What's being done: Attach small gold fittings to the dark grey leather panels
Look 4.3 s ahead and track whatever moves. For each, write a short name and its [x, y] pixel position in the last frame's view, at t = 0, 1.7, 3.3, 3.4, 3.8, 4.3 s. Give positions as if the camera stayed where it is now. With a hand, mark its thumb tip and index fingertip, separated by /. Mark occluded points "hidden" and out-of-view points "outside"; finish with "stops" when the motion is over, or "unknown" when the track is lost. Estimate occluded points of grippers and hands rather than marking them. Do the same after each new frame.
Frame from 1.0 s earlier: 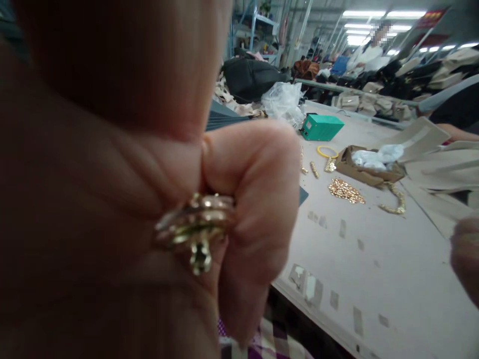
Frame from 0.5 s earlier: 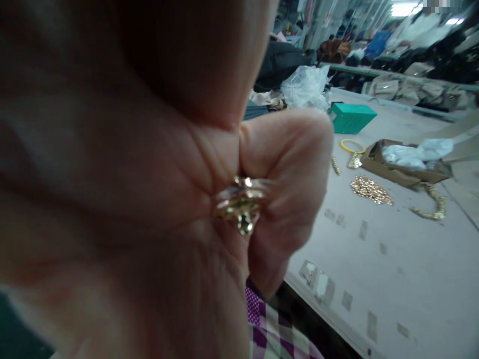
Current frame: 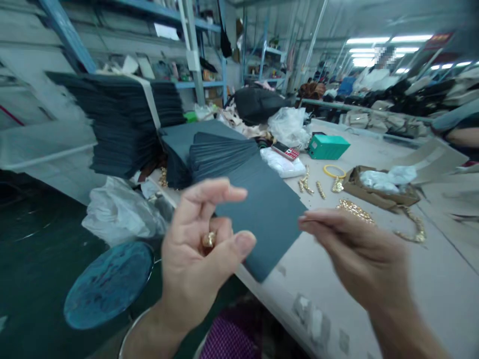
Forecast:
dark grey leather panel: [262, 214] [297, 268] hidden [338, 271] [338, 283] [335, 287]
left hand: [242, 238]/[218, 204] [276, 272]/[276, 273] unknown

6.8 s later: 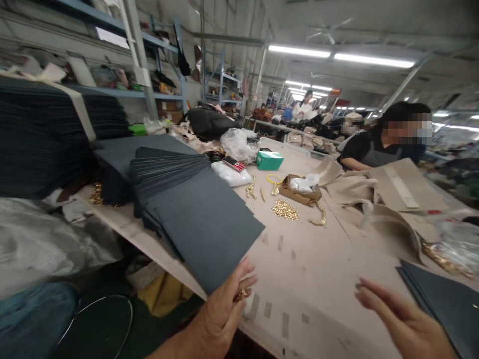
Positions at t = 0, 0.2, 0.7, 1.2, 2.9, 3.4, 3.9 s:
dark grey leather panel: [211, 225] [211, 225] [211, 225] [211, 225] [260, 258] [263, 256] [265, 254]
left hand: [240, 298]/[247, 262] [238, 300]/[245, 260] [220, 293]/[224, 254] [197, 280]/[202, 250] [225, 291]/[242, 262] unknown

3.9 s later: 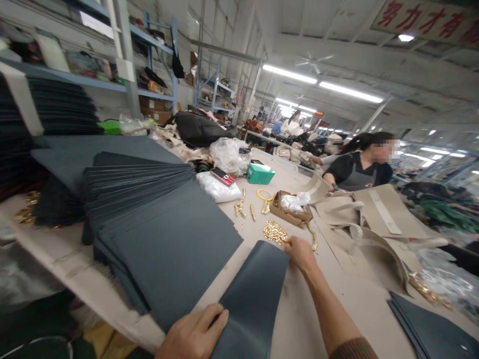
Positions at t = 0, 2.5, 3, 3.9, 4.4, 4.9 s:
dark grey leather panel: [254, 299] [458, 309] outside stops
dark grey leather panel: [176, 254] [176, 254] [176, 254] [176, 254] [170, 256] [166, 318]
small gold fitting: hidden [400, 264] [478, 358] stops
small gold fitting: hidden hidden hidden outside [178, 343] [187, 323]
right hand: [291, 244]/[290, 247] outside outside outside [188, 279]/[181, 288] [185, 321]/[186, 327]

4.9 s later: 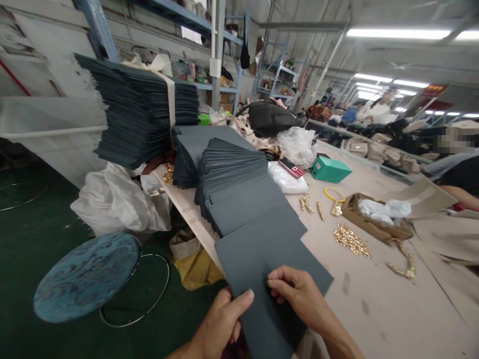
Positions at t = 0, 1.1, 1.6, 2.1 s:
dark grey leather panel: [269, 271] [328, 290] [327, 296] [326, 302]
left hand: [251, 288]/[249, 303] [276, 294]/[297, 289] unknown
right hand: [269, 281]/[267, 286] [364, 264]/[355, 257] [355, 248]/[356, 253] [329, 273]/[323, 276]

